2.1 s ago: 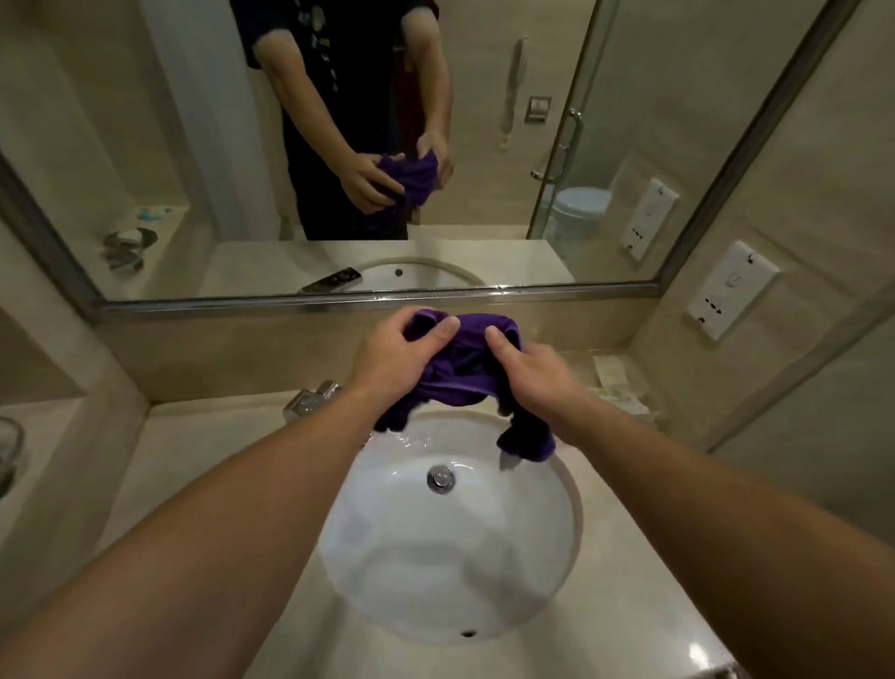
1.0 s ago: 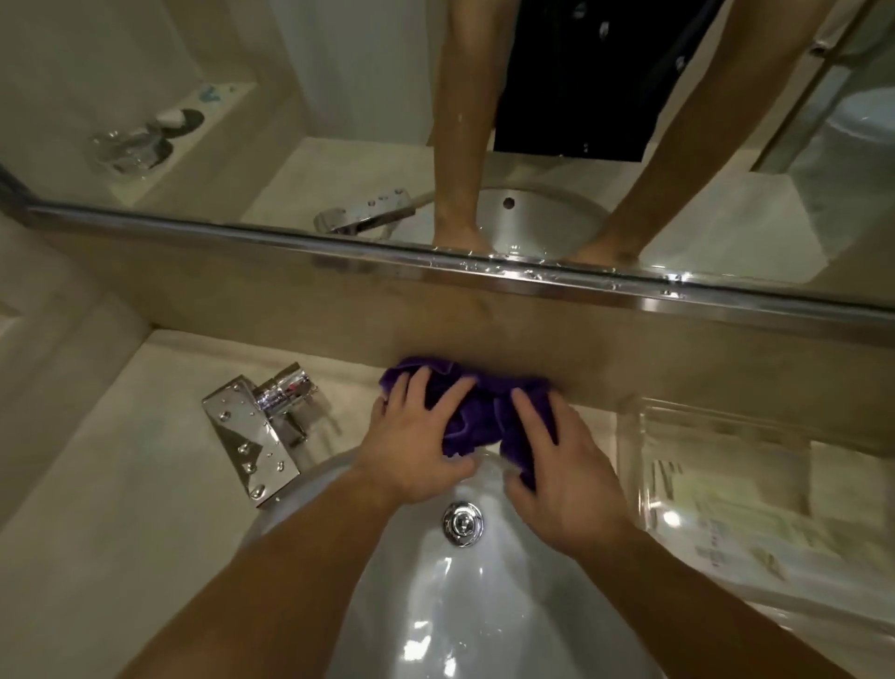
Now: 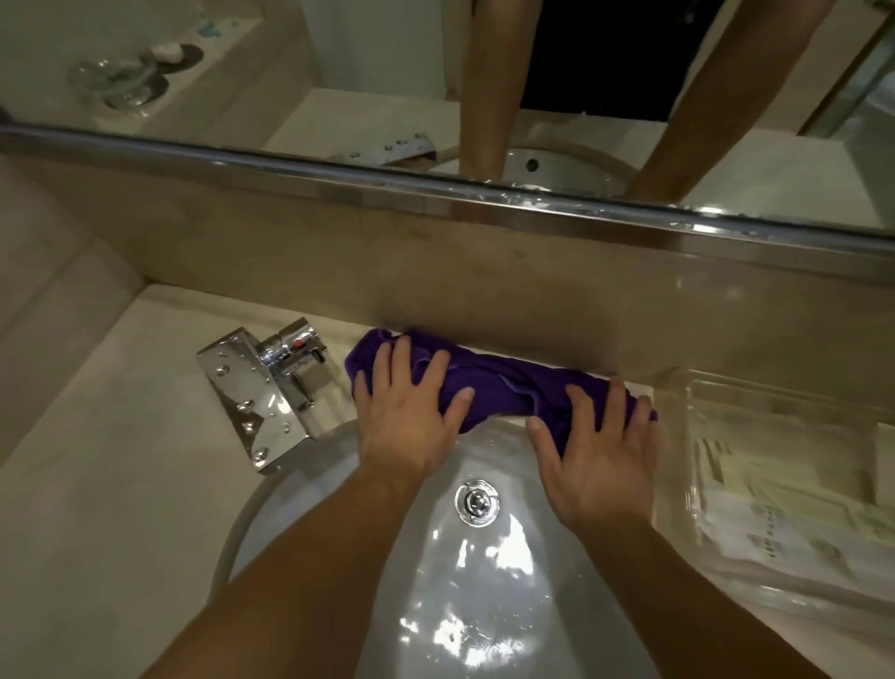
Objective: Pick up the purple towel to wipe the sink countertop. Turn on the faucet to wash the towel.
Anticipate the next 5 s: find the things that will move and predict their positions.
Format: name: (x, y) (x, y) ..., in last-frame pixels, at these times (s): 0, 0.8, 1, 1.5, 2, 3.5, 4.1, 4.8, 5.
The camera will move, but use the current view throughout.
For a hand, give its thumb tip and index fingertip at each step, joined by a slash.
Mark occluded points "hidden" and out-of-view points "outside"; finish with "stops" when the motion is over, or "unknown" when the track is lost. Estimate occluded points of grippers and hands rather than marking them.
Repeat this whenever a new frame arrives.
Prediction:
purple towel: (496, 385) (501, 391) (497, 390) (467, 390) (399, 403) (234, 554) (373, 551) (387, 535) (384, 543)
chrome faucet lever: (299, 340) (299, 340) (299, 340) (299, 340) (299, 340) (299, 340) (299, 340) (326, 326) (327, 324)
left hand: (464, 384)/(440, 343) (458, 395)/(441, 349) (459, 393)/(440, 348) (437, 403)/(415, 359) (384, 427)/(366, 385) (223, 538)/(221, 541) (352, 538)/(339, 498) (347, 502)/(354, 488) (337, 495)/(343, 485)
right hand: (537, 420)/(572, 401) (506, 422)/(545, 367) (496, 427)/(539, 369) (467, 427)/(501, 363) (407, 417)/(425, 362) (224, 525)/(206, 533) (354, 463)/(346, 476) (335, 355)/(314, 334) (341, 404)/(325, 401)

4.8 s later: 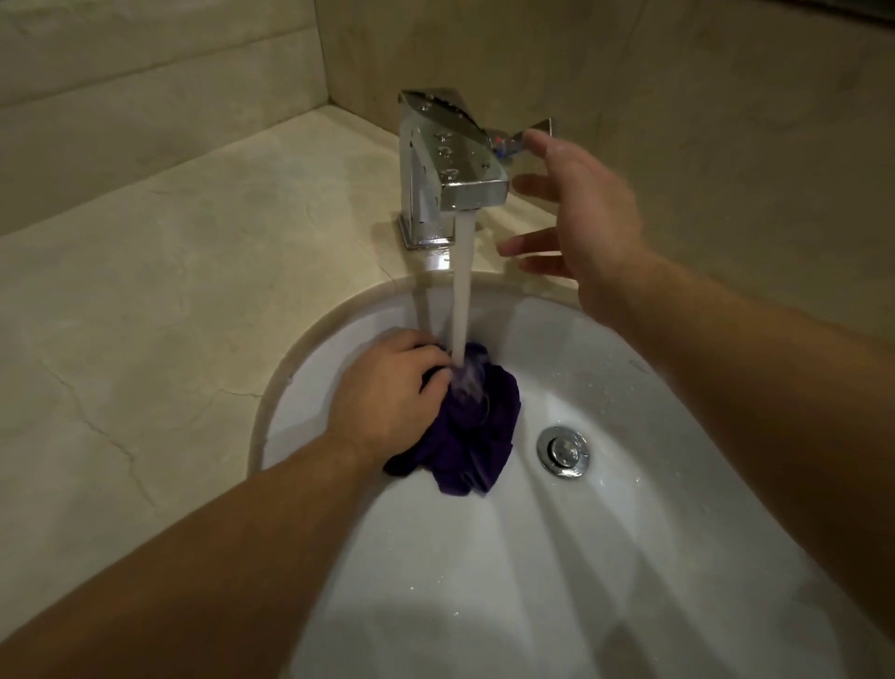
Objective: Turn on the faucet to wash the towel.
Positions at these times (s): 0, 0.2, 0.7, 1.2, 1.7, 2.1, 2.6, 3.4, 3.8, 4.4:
purple towel: (468, 423) (467, 423) (458, 418) (468, 421) (480, 398) (480, 417) (474, 401) (470, 469) (477, 453) (465, 462)
left hand: (443, 363)/(451, 358) (441, 344)/(448, 343) (431, 316)/(444, 307) (441, 347)/(445, 319) (450, 337)/(457, 325) (485, 406)/(472, 378) (470, 356)/(456, 326) (464, 349)/(446, 384) (475, 329)/(460, 360) (456, 387)/(445, 372)
right hand: (551, 140)/(526, 124) (519, 214)/(497, 211) (520, 393)/(501, 389) (516, 386)/(508, 394) (523, 346)/(516, 348) (474, 428)/(495, 368) (498, 343)/(468, 353) (471, 374)/(473, 368) (476, 352)/(468, 356) (475, 386)/(481, 357)

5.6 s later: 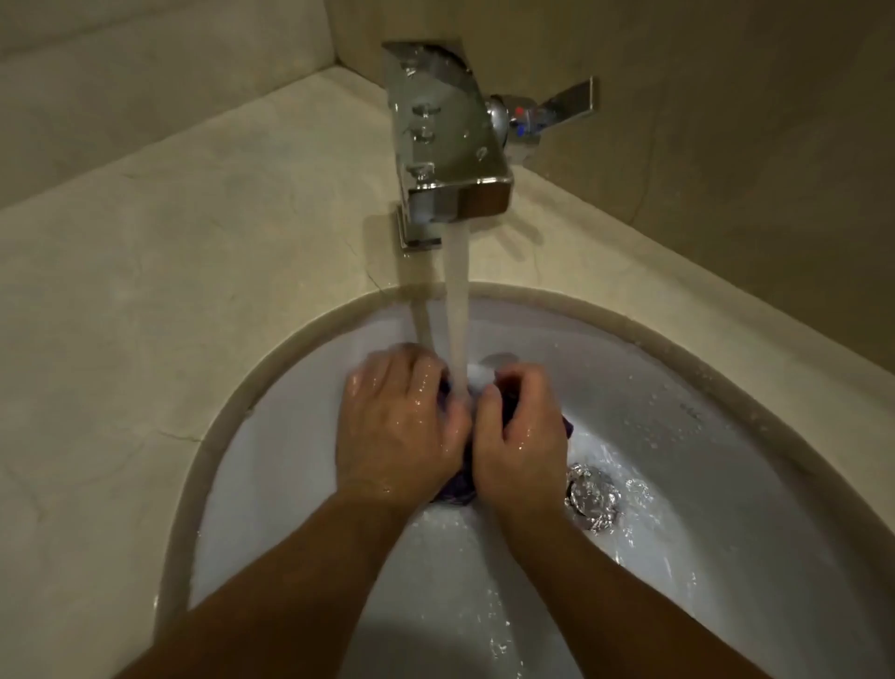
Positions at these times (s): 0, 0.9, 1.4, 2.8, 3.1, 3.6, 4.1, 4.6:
purple towel: (464, 455) (479, 486) (478, 424) (446, 405) (460, 409) (466, 383) (459, 423) (466, 454)
left hand: (454, 389)/(433, 389) (494, 367)/(462, 405) (441, 401)/(430, 387) (428, 340)/(463, 353) (451, 347)/(456, 331) (462, 347)/(461, 346) (422, 332)/(432, 349) (460, 401)/(469, 399)
right hand: (492, 383)/(485, 384) (502, 378)/(492, 407) (497, 414)/(504, 397) (495, 353)/(490, 348) (479, 340)/(446, 354) (487, 347)/(464, 368) (491, 338)/(455, 365) (488, 390)/(472, 376)

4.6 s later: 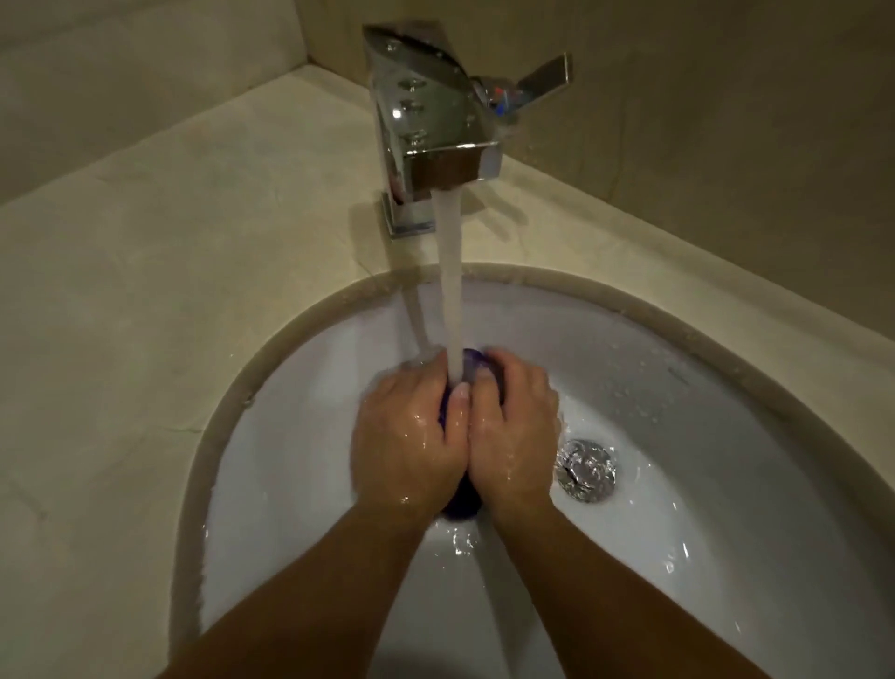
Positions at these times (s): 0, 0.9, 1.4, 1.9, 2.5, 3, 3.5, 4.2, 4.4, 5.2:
purple towel: (466, 434) (475, 413) (461, 417) (471, 468) (473, 402) (473, 398) (485, 470) (475, 416) (447, 398) (461, 389)
left hand: (457, 381)/(465, 381) (460, 328)/(450, 353) (460, 368)/(448, 364) (472, 342)/(468, 376) (445, 330)/(425, 351) (454, 398)/(436, 410) (475, 362)/(465, 385) (465, 317)/(500, 341) (454, 298)/(480, 322) (405, 270)/(456, 308)
right hand: (483, 369)/(466, 358) (518, 307)/(497, 353) (486, 344)/(478, 338) (491, 326)/(473, 357) (504, 316)/(490, 342) (464, 387)/(470, 406) (484, 373)/(481, 394) (510, 297)/(474, 302) (474, 294)/(455, 289) (499, 312)/(470, 323)

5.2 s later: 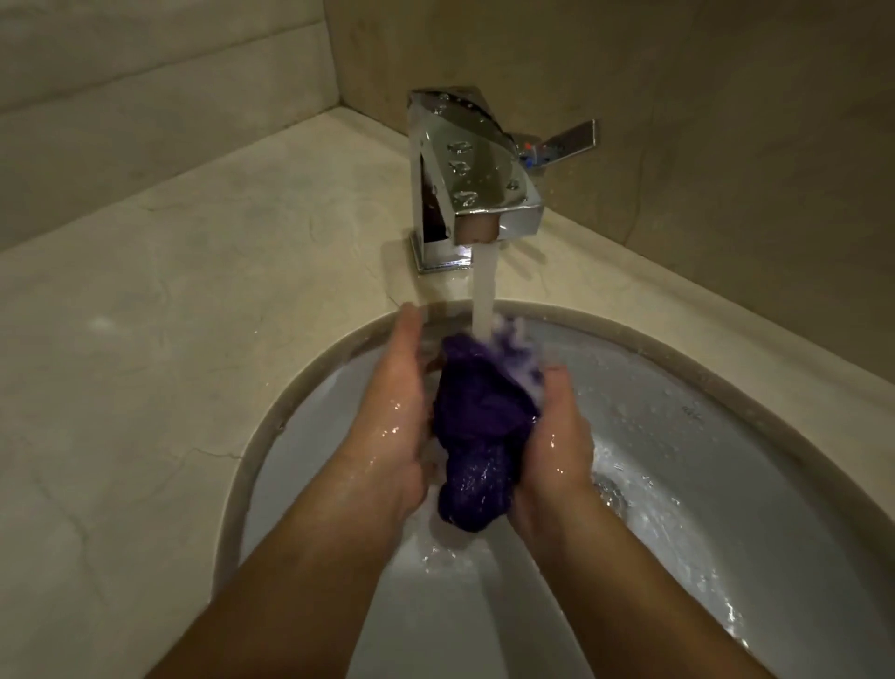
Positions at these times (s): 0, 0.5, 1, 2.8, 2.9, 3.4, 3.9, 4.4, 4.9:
purple towel: (482, 420) (502, 405) (479, 409) (481, 404) (495, 388) (477, 401) (467, 400) (496, 413) (498, 415)
left hand: (435, 306)/(479, 341) (465, 348)/(484, 348) (473, 318)/(485, 333) (459, 317)/(481, 335) (436, 294)/(475, 304) (410, 280)/(498, 300) (463, 313)/(485, 327) (444, 304)/(499, 329) (510, 325)/(535, 345)
right hand: (522, 348)/(491, 356) (547, 342)/(495, 339) (475, 317)/(449, 345) (491, 322)/(483, 349) (522, 321)/(514, 334) (517, 290)/(475, 290) (495, 320)/(480, 348) (506, 343)/(487, 342) (514, 322)/(488, 318)

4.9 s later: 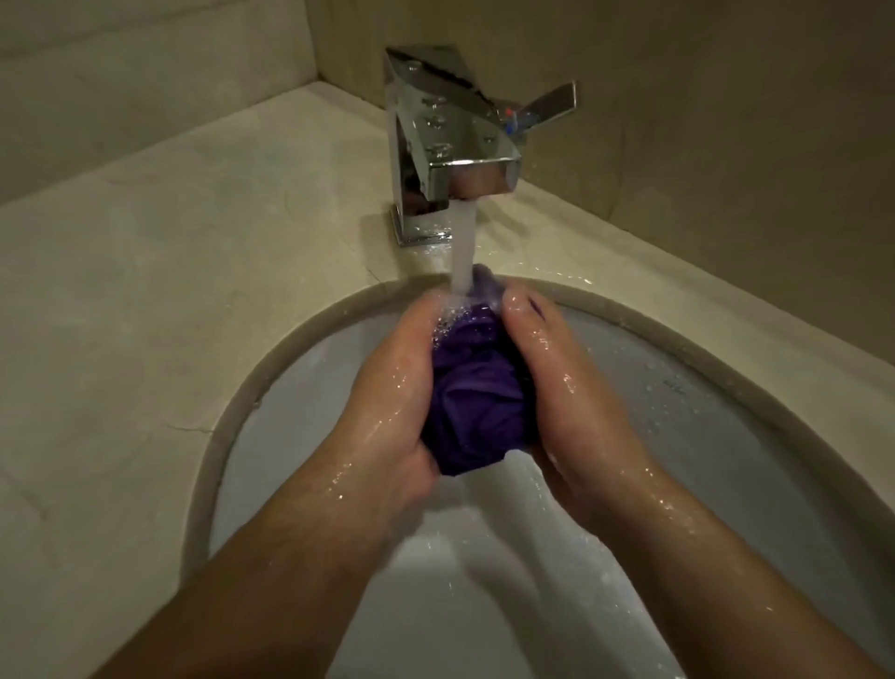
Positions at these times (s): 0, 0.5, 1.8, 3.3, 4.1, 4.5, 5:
purple towel: (478, 385) (481, 381) (488, 393) (494, 397) (473, 441) (477, 424) (474, 414)
left hand: (490, 293)/(516, 313) (462, 295)/(483, 309) (467, 309)/(481, 323) (468, 361)/(455, 390) (444, 400)/(441, 388) (463, 348)/(444, 390) (435, 343)/(429, 359)
right hand: (493, 287)/(468, 286) (481, 299)/(476, 316) (492, 320)/(476, 333) (467, 384)/(480, 384) (486, 400)/(496, 365) (494, 365)/(484, 398) (504, 359)/(490, 368)

